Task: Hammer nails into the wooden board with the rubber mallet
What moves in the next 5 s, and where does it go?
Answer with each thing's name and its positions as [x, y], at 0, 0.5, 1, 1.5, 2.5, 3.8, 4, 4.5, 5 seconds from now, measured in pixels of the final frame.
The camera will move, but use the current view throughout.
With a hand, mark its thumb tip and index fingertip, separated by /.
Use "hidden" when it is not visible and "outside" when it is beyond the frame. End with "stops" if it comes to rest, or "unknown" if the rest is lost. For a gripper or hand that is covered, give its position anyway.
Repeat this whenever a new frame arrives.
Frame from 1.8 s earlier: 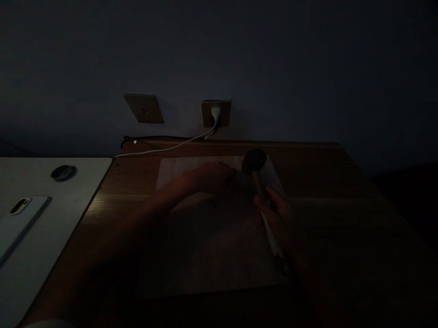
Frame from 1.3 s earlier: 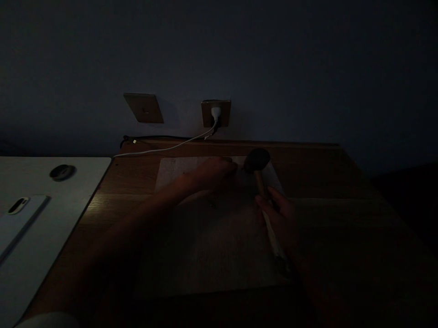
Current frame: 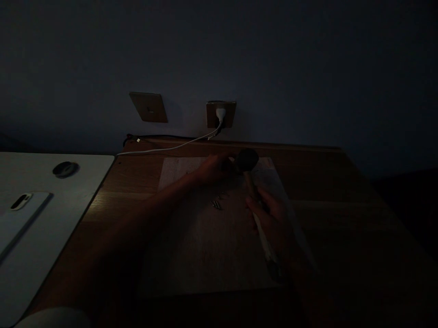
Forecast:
rubber mallet: [255, 200] [252, 200] [257, 199] [260, 199] [254, 200] [241, 201] stops
left hand: [231, 174]/[238, 159] [232, 173]/[237, 158] [220, 197]/[223, 195] [215, 172]/[218, 173] [220, 172]/[225, 171] [222, 174]/[229, 161] stops
right hand: [245, 195]/[246, 200] [243, 196]/[242, 197] [246, 194]/[250, 200] [248, 194]/[251, 199] [245, 196]/[247, 201] [231, 196]/[232, 200] stops

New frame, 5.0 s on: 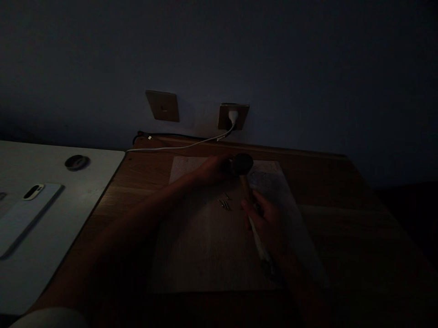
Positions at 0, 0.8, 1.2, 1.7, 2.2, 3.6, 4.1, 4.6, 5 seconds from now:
left hand: [230, 175]/[238, 162] [219, 194]/[229, 196] [227, 199]/[231, 202] [221, 197]/[225, 196] [214, 199]/[223, 195] [218, 172]/[223, 171] [217, 174]/[222, 173] [220, 173]/[224, 171] [221, 174]/[227, 160]
right hand: [241, 199]/[240, 201] [241, 199]/[240, 199] [242, 200]/[240, 196] [242, 200]/[240, 198] [242, 200]/[240, 197] [245, 199]/[245, 205] [244, 200]/[243, 206] [242, 195]/[240, 200] [233, 193]/[232, 197]

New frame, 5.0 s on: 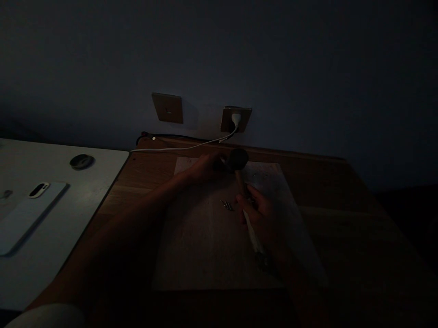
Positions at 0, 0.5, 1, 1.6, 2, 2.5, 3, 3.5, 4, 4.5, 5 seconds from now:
rubber mallet: [245, 198] [242, 199] [248, 198] [252, 198] [250, 198] [249, 199] [246, 198] [236, 198] [234, 199] [239, 198] [259, 195]
small metal nail: [223, 161] [223, 161] [224, 173] stops
left hand: [223, 175]/[229, 161] [221, 173]/[228, 157] [224, 206]/[231, 202] [218, 183]/[228, 183] [212, 173]/[216, 170] [210, 173]/[215, 171] [212, 173]/[217, 172] [214, 175]/[220, 164] [214, 174]/[220, 161] [213, 176]/[218, 166] [233, 208]/[234, 209]
right hand: [236, 193]/[234, 197] [232, 195]/[232, 198] [241, 194]/[237, 190] [243, 194]/[241, 192] [242, 194]/[240, 197] [241, 194]/[240, 200] [237, 195]/[236, 199] [227, 195]/[226, 200] [225, 197]/[224, 200] [230, 194]/[230, 199] [249, 189]/[249, 195]

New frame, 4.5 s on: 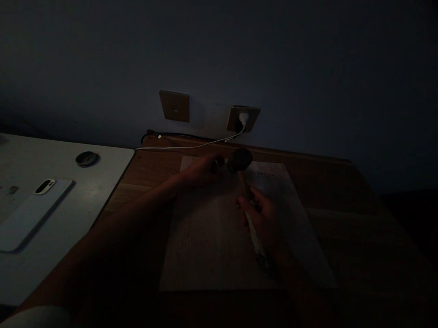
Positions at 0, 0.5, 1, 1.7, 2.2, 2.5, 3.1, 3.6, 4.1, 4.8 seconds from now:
rubber mallet: [247, 198] [267, 196] [266, 195] [262, 197] [241, 199] [233, 199] [266, 193] [273, 201] [248, 200] [225, 196]
small metal nail: hidden hidden [245, 206] [245, 206] [245, 206] [245, 206] [245, 206] [224, 186] [205, 168] [200, 162]
left hand: [219, 176]/[224, 165] [240, 208]/[240, 209] [219, 173]/[225, 172] [210, 174]/[213, 173] [213, 173]/[217, 167] [214, 173]/[218, 158] [217, 179]/[223, 167] [245, 218]/[242, 216] [201, 171]/[207, 169] [201, 173]/[206, 162]
right hand: [238, 194]/[238, 199] [258, 189]/[257, 195] [257, 190]/[254, 198] [253, 193]/[251, 200] [232, 196]/[231, 203] [224, 196]/[223, 202] [255, 189]/[252, 194] [264, 196]/[261, 201] [237, 196]/[236, 201] [214, 194]/[216, 199]

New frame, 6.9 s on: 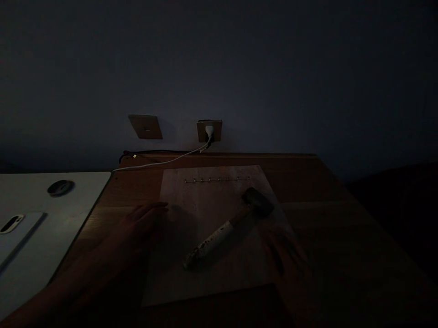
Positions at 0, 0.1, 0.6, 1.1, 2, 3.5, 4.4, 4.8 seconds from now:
wooden board: [218, 228] [226, 226] [299, 208] [310, 208] [219, 219] stops
left hand: [157, 228]/[171, 212] [165, 228]/[179, 211] [250, 217]/[252, 204] [265, 229]/[265, 216] [159, 223]/[172, 216] [189, 174]/[196, 173] [203, 169]/[199, 170] [199, 159]/[197, 164]
right hand: [270, 250]/[264, 232] [276, 249]/[271, 231] [345, 226]/[334, 218] unknown

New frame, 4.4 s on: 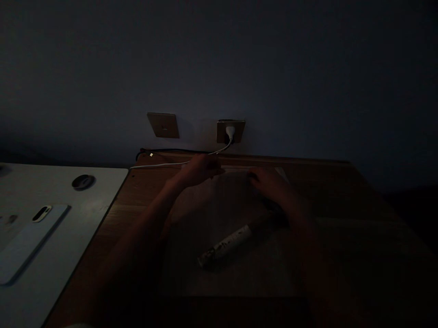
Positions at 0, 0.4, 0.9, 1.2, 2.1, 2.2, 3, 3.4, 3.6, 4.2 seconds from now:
thin string: [235, 170] [232, 168] [230, 171] [230, 170] [236, 168] [236, 168] [228, 172] [235, 163] [237, 162] [243, 163]
left hand: [221, 172]/[217, 173] [218, 161]/[215, 166] [216, 179]/[222, 179] [217, 177]/[218, 178] [225, 179]/[229, 177] [224, 178]/[228, 177] [238, 168]/[247, 174] [227, 155]/[226, 162] [242, 170]/[236, 180] [246, 203]/[249, 203]
right hand: [251, 178]/[246, 179] [248, 179]/[243, 178] [240, 178]/[235, 177] [239, 179]/[234, 179] [248, 170]/[240, 169] [248, 170]/[240, 169] [236, 178]/[225, 177] [248, 161]/[237, 160] [252, 159]/[242, 159] [253, 160]/[244, 157]

